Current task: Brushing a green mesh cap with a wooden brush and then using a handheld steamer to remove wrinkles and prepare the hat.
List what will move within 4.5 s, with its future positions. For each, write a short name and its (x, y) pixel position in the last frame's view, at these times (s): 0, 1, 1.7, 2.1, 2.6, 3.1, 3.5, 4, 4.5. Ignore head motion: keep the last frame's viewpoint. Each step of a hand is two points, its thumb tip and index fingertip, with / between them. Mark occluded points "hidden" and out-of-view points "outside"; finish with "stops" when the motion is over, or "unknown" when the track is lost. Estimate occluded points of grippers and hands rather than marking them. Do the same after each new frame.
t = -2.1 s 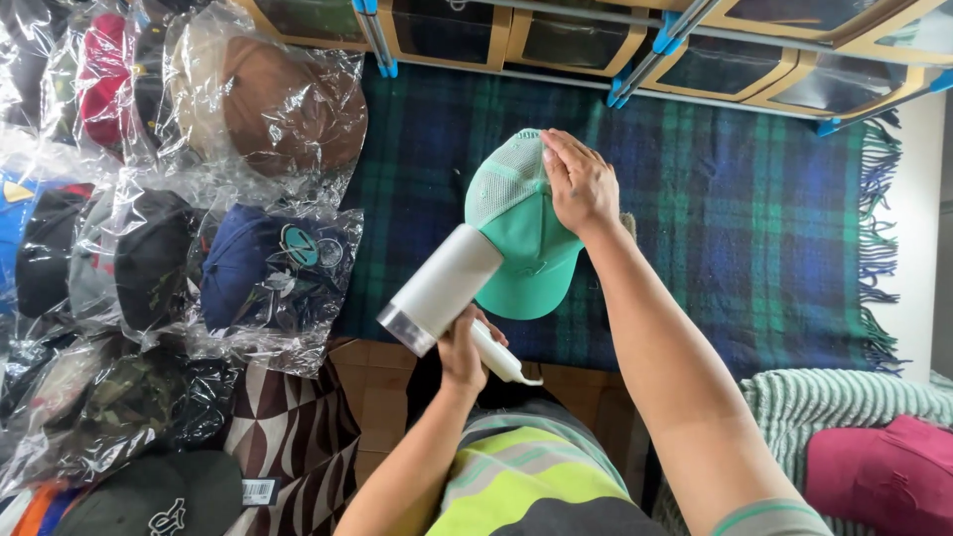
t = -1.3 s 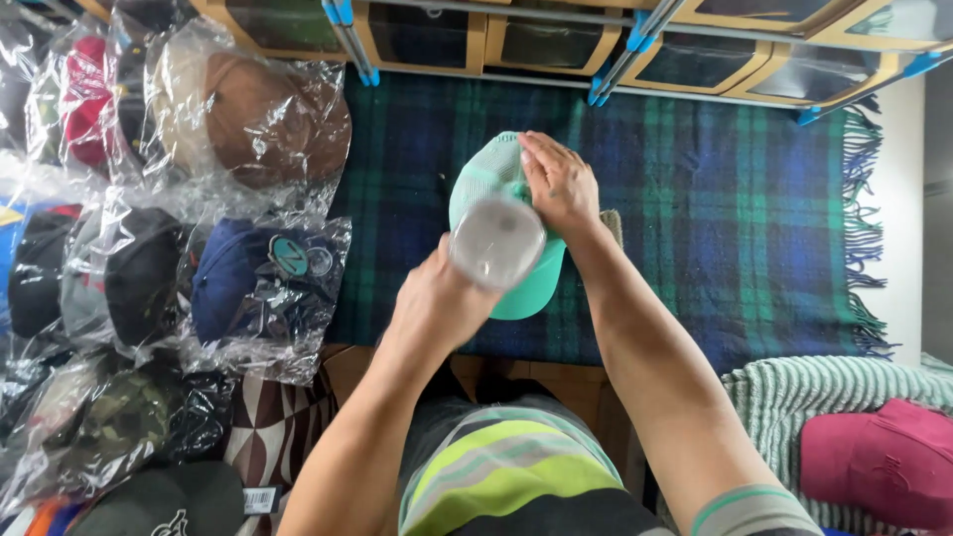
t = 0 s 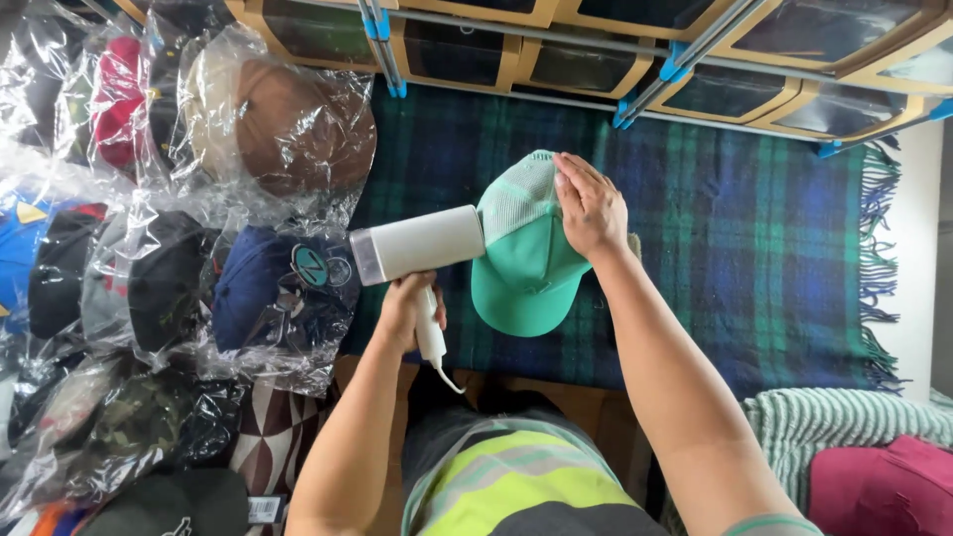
white handheld steamer: (421, 246) (505, 112) (513, 275) (646, 348) (594, 353) (494, 340) (452, 311) (545, 348) (612, 337)
left hand: (434, 270)/(433, 283) (494, 150)/(474, 153) (525, 341)/(532, 323) (467, 296)/(453, 294) (476, 288)/(490, 285) (439, 297)/(491, 301) (439, 304)/(488, 308) (459, 292)/(488, 294) (466, 291)/(495, 298)
right hand: (560, 177)/(554, 157) (575, 178)/(565, 164) (538, 359)/(549, 299) (641, 387)/(647, 389) (590, 395)/(609, 391) (510, 383)/(537, 359) (473, 346)/(504, 331) (581, 368)/(593, 354) (629, 371)/(642, 350)

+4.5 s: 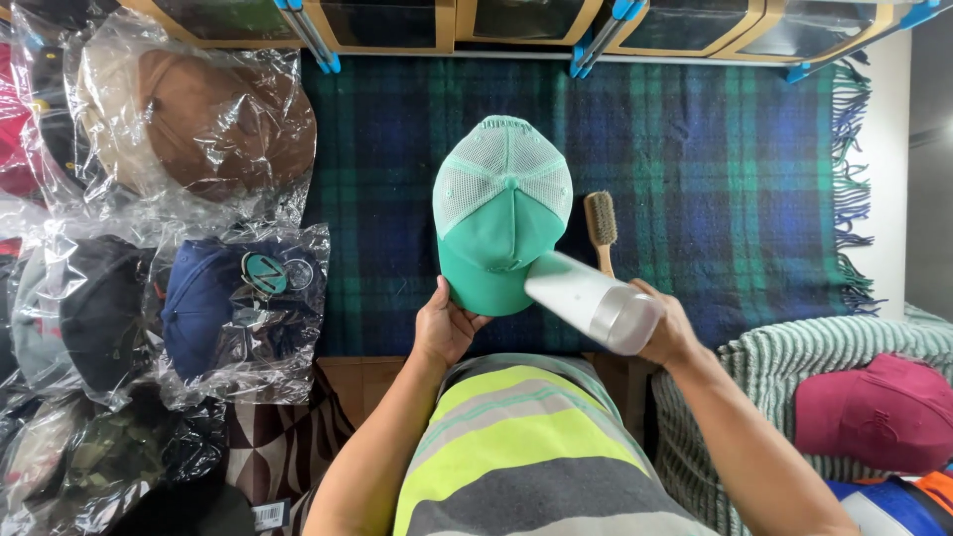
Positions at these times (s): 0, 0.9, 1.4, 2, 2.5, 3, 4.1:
white handheld steamer: (591, 302) (485, 317) (612, 304) (580, 281) (604, 224) (631, 239) (681, 262)
left hand: (436, 276)/(467, 278) (435, 279)/(463, 279) (441, 277)/(461, 279) (442, 276)/(458, 278) (435, 220)/(416, 187) (470, 130)/(480, 122) (451, 255)/(459, 251)
right hand: (611, 334)/(622, 311) (524, 350)/(535, 320) (605, 343)/(615, 316) (558, 318)/(578, 286) (616, 256)/(650, 223) (628, 259)/(623, 272) (650, 294)/(637, 294)

